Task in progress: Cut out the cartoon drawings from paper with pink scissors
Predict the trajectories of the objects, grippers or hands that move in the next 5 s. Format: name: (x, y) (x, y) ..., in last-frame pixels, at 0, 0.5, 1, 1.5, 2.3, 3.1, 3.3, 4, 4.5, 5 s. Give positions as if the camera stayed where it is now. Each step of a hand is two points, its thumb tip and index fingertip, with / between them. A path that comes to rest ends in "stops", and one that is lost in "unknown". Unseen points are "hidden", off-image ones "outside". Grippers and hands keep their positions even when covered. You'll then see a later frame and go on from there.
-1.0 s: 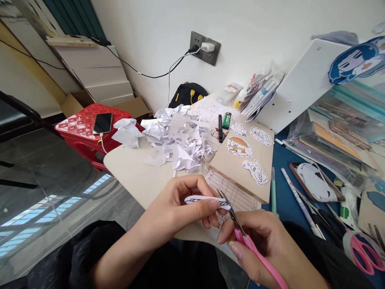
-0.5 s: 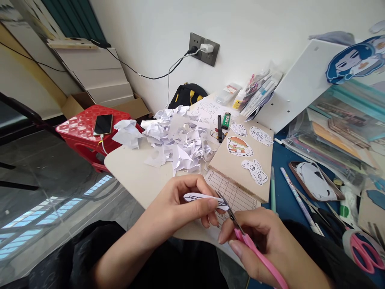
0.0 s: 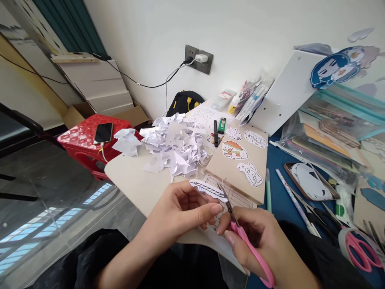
pink-handled scissors: (241, 232) (240, 237) (242, 237) (241, 239) (241, 239) (241, 240) (241, 240) (240, 240) stops
left hand: (225, 204)/(218, 208) (222, 199)/(214, 216) (224, 203)/(219, 216) (227, 209)/(218, 220) (224, 209)/(217, 218) (220, 212)/(214, 222) (220, 210)/(213, 219) (220, 210)/(215, 219) (223, 212)/(214, 218) (226, 214)/(211, 218)
right hand: (226, 239)/(219, 243) (222, 245)/(221, 247) (226, 255)/(226, 249) (225, 262)/(229, 250) (224, 261)/(227, 251) (230, 249)/(224, 255) (232, 250)/(223, 255) (231, 254)/(217, 259) (229, 254)/(215, 258) (229, 255)/(214, 256)

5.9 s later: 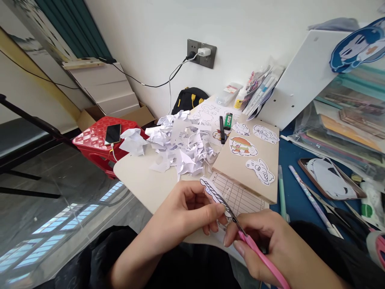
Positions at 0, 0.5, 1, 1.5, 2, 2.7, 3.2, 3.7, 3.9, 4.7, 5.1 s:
paper cutout with black striped drawing: (215, 195) (214, 195) (214, 196) (214, 196) (214, 195) (217, 195) (225, 206) stops
left hand: (236, 214)/(221, 217) (232, 215)/(222, 219) (229, 209)/(223, 217) (230, 210)/(224, 218) (232, 209)/(222, 216) (220, 189)/(213, 202) (234, 202)/(218, 213) (233, 203)/(218, 212) (233, 205)/(218, 212) (231, 205)/(218, 216) (229, 204)/(218, 215)
right hand: (233, 252)/(223, 257) (232, 250)/(222, 254) (231, 251)/(222, 255) (232, 249)/(223, 253) (234, 245)/(224, 254) (232, 242)/(224, 248) (235, 250)/(227, 251) (237, 250)/(227, 253) (237, 249)/(226, 253) (235, 245)/(224, 251) (235, 248)/(223, 253)

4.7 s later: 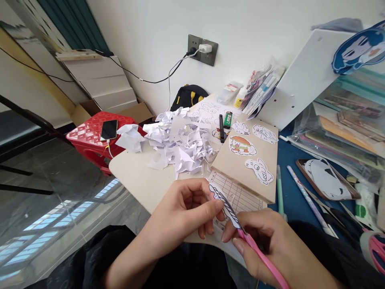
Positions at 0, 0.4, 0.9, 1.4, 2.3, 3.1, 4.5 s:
right hand: (233, 245)/(222, 250) (232, 247)/(220, 252) (233, 246)/(222, 251) (232, 246)/(220, 252) (233, 250)/(223, 254) (233, 247)/(228, 254) (234, 246)/(230, 254)

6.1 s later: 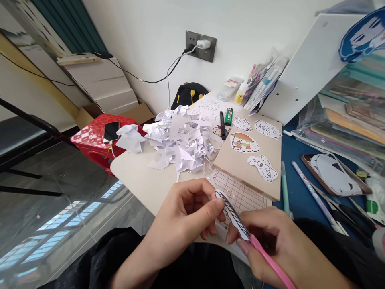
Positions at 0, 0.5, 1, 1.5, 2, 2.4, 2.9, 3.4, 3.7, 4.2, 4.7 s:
pink-handled scissors: (253, 239) (252, 239) (251, 238) (251, 240) (254, 242) (253, 242) (253, 242) (252, 241) (251, 241) (250, 241) (248, 233)
left hand: (231, 200)/(219, 212) (231, 201)/(219, 212) (231, 201)/(219, 210) (230, 203)/(220, 214) (234, 208)/(221, 217) (231, 207)/(220, 215) (231, 203)/(221, 213) (233, 204)/(222, 216) (232, 206)/(221, 220) (232, 208)/(219, 218) (237, 196)/(228, 205)
right hand: (239, 248)/(234, 254) (238, 248)/(232, 256) (241, 252)/(230, 258) (232, 251)/(225, 254) (237, 256)/(224, 256) (242, 256)/(228, 258) (240, 249)/(228, 255) (241, 247)/(227, 254) (241, 247)/(232, 257) (242, 252)/(241, 264) (242, 241)/(247, 248)

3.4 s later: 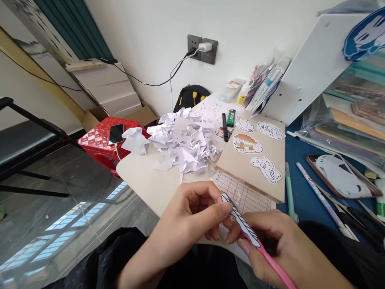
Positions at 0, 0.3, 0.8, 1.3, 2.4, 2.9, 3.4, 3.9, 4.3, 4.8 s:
pink-handled scissors: (256, 243) (256, 243) (255, 243) (252, 235) (257, 238) (256, 238) (256, 238) (256, 240) stops
paper cutout with black striped drawing: (241, 221) (241, 221) (237, 224) (237, 211) (234, 223) (233, 224) (231, 224) (228, 227) (225, 229) (224, 230)
left hand: (237, 205)/(226, 217) (236, 208)/(225, 221) (236, 209)/(223, 219) (240, 197)/(232, 207) (240, 202)/(231, 216) (244, 203)/(233, 215) (245, 206)/(232, 217) (241, 208)/(231, 221) (242, 210)/(227, 218) (245, 208)/(226, 216)
right hand: (245, 249)/(231, 256) (245, 249)/(237, 259) (247, 254)/(245, 266) (246, 243)/(252, 250) (242, 250)/(246, 252) (243, 253)/(249, 256) (242, 250)/(244, 256) (244, 253)/(241, 262) (245, 254)/(237, 260) (245, 256)/(235, 263)

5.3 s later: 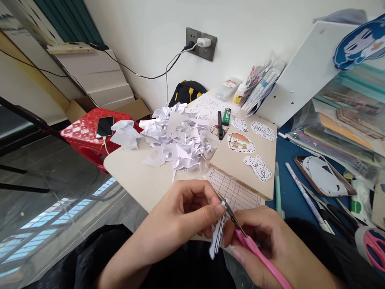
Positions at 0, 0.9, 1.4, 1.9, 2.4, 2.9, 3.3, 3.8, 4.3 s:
paper cutout with black striped drawing: (218, 230) (218, 228) (227, 230) (235, 236) (239, 236) (240, 236) (241, 234) stops
left hand: (236, 209)/(219, 217) (229, 200)/(220, 212) (234, 203)/(225, 216) (236, 205)/(226, 217) (237, 205)/(230, 219) (240, 206)/(230, 218) (240, 211)/(230, 218) stops
right hand: (233, 255)/(233, 255) (233, 248)/(229, 253) (230, 253)/(222, 234) (229, 255)/(219, 223) (230, 251)/(228, 248) (232, 251)/(232, 250) (240, 261)/(229, 252) (239, 258)/(234, 254) (236, 254)/(237, 253)

